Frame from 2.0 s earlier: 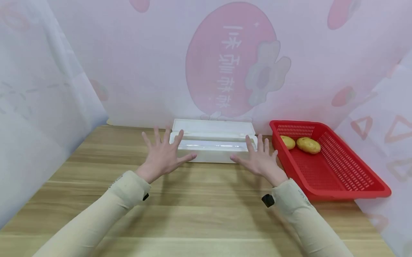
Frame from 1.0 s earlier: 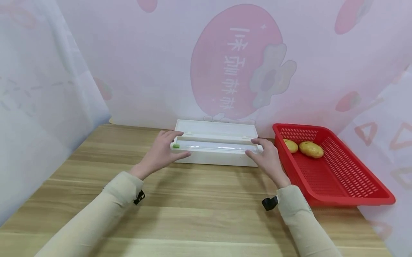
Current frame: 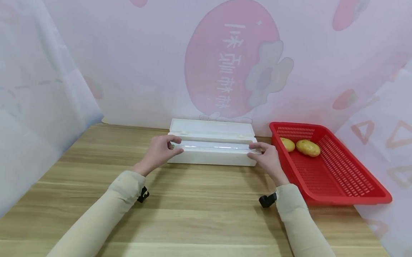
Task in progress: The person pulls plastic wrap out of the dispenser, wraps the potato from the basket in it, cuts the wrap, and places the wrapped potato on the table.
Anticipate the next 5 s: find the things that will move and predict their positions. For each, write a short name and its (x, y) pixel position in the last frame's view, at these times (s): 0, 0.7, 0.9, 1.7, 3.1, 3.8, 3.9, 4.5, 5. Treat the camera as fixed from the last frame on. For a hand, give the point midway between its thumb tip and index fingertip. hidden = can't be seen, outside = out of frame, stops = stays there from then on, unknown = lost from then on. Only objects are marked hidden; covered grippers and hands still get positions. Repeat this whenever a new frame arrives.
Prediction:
left hand: (175, 146) (176, 146) (176, 145) (177, 145) (177, 137) (176, 139) (176, 140) (174, 144) (171, 143)
right hand: (240, 149) (240, 148) (240, 148) (241, 146) (234, 144) stops

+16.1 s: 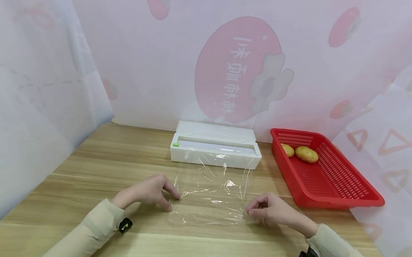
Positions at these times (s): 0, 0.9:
right hand: (240, 211) (277, 157)

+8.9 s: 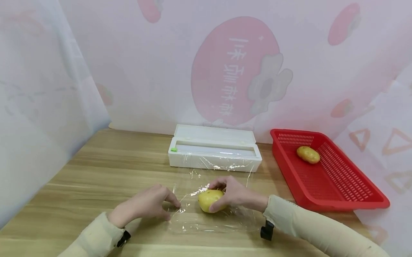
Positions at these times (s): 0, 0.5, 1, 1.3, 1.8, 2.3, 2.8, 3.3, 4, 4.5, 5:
clear plastic wrap: (212, 196) (213, 196) (213, 195) (213, 195) (213, 194) (213, 195) (214, 194) (213, 191) (214, 186) stops
left hand: (168, 212) (168, 211) (168, 211) (169, 212) (170, 213) (164, 231) (164, 230) (163, 218) (163, 197) (164, 200) (178, 193)
right hand: (202, 199) (202, 204) (206, 197) (221, 191) (240, 205) (246, 219) (249, 228) (253, 224) (250, 208) (246, 206) (246, 206)

